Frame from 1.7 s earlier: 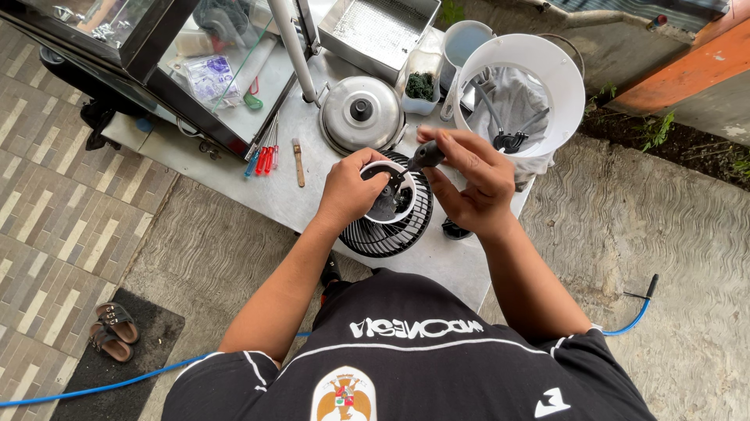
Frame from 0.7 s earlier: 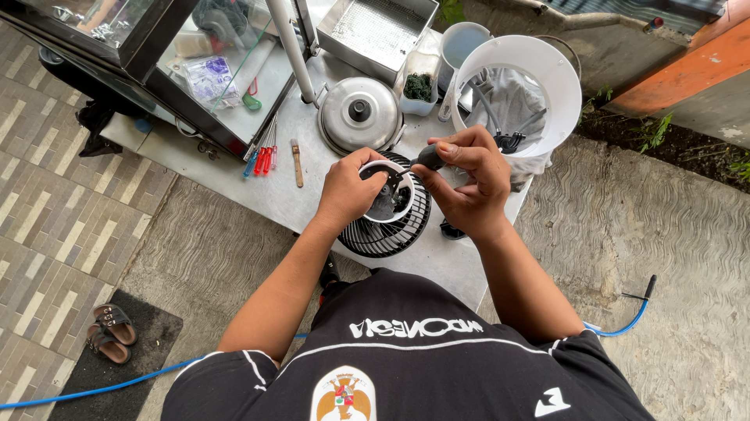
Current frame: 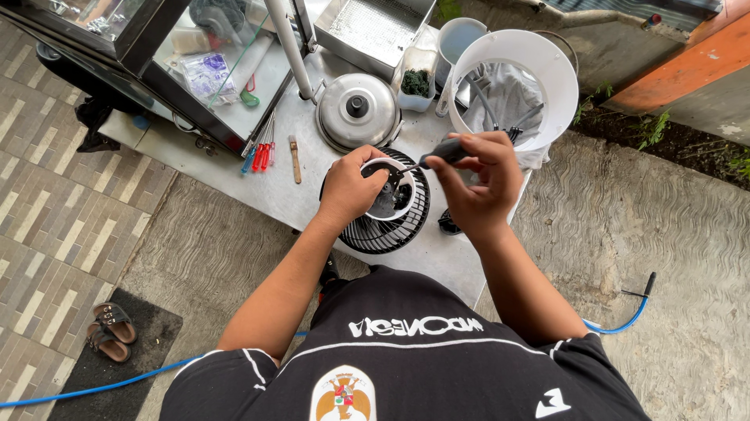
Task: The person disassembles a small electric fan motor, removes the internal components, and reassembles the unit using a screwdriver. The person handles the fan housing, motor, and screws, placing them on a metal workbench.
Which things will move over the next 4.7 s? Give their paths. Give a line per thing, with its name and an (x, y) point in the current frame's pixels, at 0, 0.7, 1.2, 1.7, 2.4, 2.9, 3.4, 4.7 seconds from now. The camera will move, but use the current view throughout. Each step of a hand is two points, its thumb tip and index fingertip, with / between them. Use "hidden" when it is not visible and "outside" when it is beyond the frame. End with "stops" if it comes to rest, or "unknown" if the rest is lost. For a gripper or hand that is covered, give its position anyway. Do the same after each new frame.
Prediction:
fan head with white motor housing and black grille: (383, 199) (386, 195) (407, 176) (408, 175) (407, 166) (408, 166) (414, 167) (429, 175)
screwdriver with dark blue-grey handle: (436, 157) (484, 176) (491, 177) (498, 182) (496, 176) (494, 181) (499, 187) (475, 235)
left hand: (385, 171)/(384, 164) (395, 163)/(396, 156) (432, 167)/(438, 161) (423, 184)/(439, 168) (411, 172)/(413, 143) (409, 180)/(403, 138) (398, 174)/(389, 141) (332, 166)/(328, 163)
right hand: (430, 160)/(464, 140) (531, 157)/(523, 168) (536, 169)/(528, 176) (543, 174)/(536, 180) (539, 173)/(531, 183) (535, 178)/(526, 187) (527, 196)/(531, 195) (472, 181)/(477, 189)

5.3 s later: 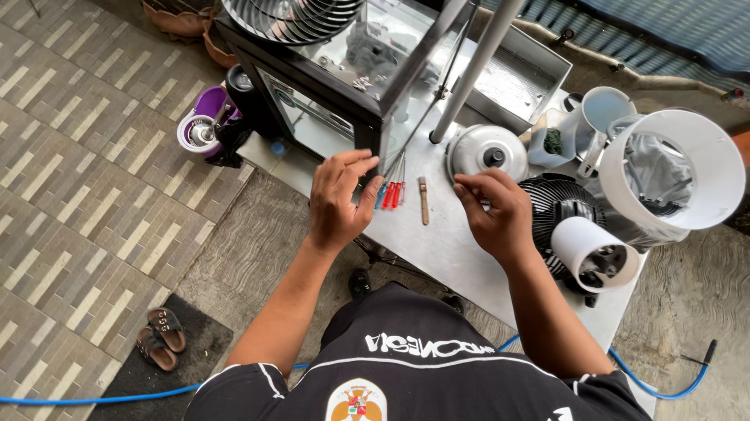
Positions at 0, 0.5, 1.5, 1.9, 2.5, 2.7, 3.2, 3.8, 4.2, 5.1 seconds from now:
screwdriver with dark blue-grey handle: (592, 297) (592, 297) (592, 297) (592, 297) (592, 297) (592, 297) (592, 297) (592, 297) (630, 281) (689, 319)
small metal screw: hidden hidden hidden hidden hidden (413, 170) (536, 274) (583, 310) (580, 308) (596, 307)
left hand: (379, 177)/(373, 162) (362, 127)/(344, 89) (363, 123)/(342, 80) (362, 124)/(341, 76) (374, 137)/(379, 103) (408, 180)/(419, 164) (528, 271)/(528, 278) (584, 311)/(577, 309) (581, 310)/(573, 307) (599, 313)/(591, 308)
right hand: (456, 187)/(458, 178) (365, 113)/(366, 85) (358, 91)/(362, 91) (365, 94)/(367, 97) (407, 132)/(410, 128) (423, 169)/(426, 167) (541, 285)/(553, 277) (583, 311)/(611, 278) (625, 292)/(632, 283) (718, 317)/(695, 299)

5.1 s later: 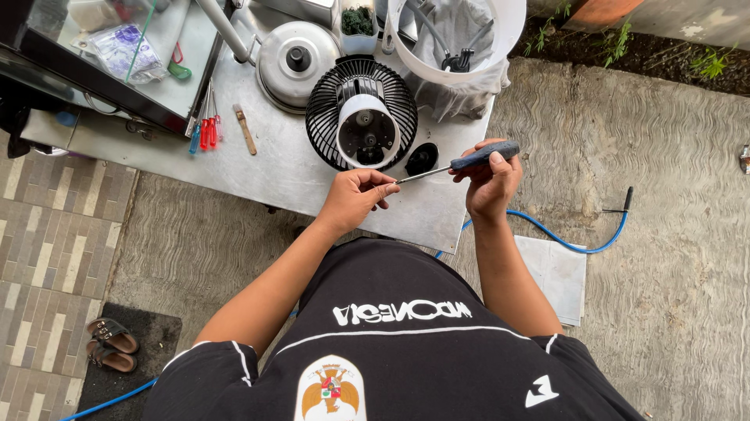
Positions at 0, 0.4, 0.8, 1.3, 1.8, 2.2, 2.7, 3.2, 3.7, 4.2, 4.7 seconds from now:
fan head with white motor housing and black grille: (363, 118) (363, 118) (363, 118) (360, 120) (361, 118) (365, 119) (367, 117) (370, 112) (381, 121) (376, 128) (375, 127)
screwdriver with dark blue-grey handle: (457, 165) (448, 163) (447, 155) (431, 151) (386, 154) (387, 157) (381, 149) (393, 146) (416, 164) (385, 178) (372, 189)
small metal screw: (395, 182) (386, 176) (380, 157) (377, 124) (349, 122) hidden hidden hidden hidden hidden hidden
left hand: (395, 187)/(395, 185) (385, 182)/(386, 177) (365, 163)/(356, 141) (348, 132)/(343, 89) (363, 134)/(351, 96) (368, 139)/(358, 101) (373, 140)/(361, 105) (375, 127)/(370, 121) (398, 163)/(403, 99) (384, 172)/(403, 122) (382, 169)/(398, 118)
right hand: (495, 155)/(482, 145) (453, 155)/(451, 153) (458, 146)/(451, 145) (427, 144)/(431, 138) (380, 144)/(389, 140) (380, 145)/(389, 140) (370, 147)/(383, 125) (390, 148)/(410, 123) (422, 169)/(447, 163) (393, 189)/(427, 180) (382, 194)/(415, 209)

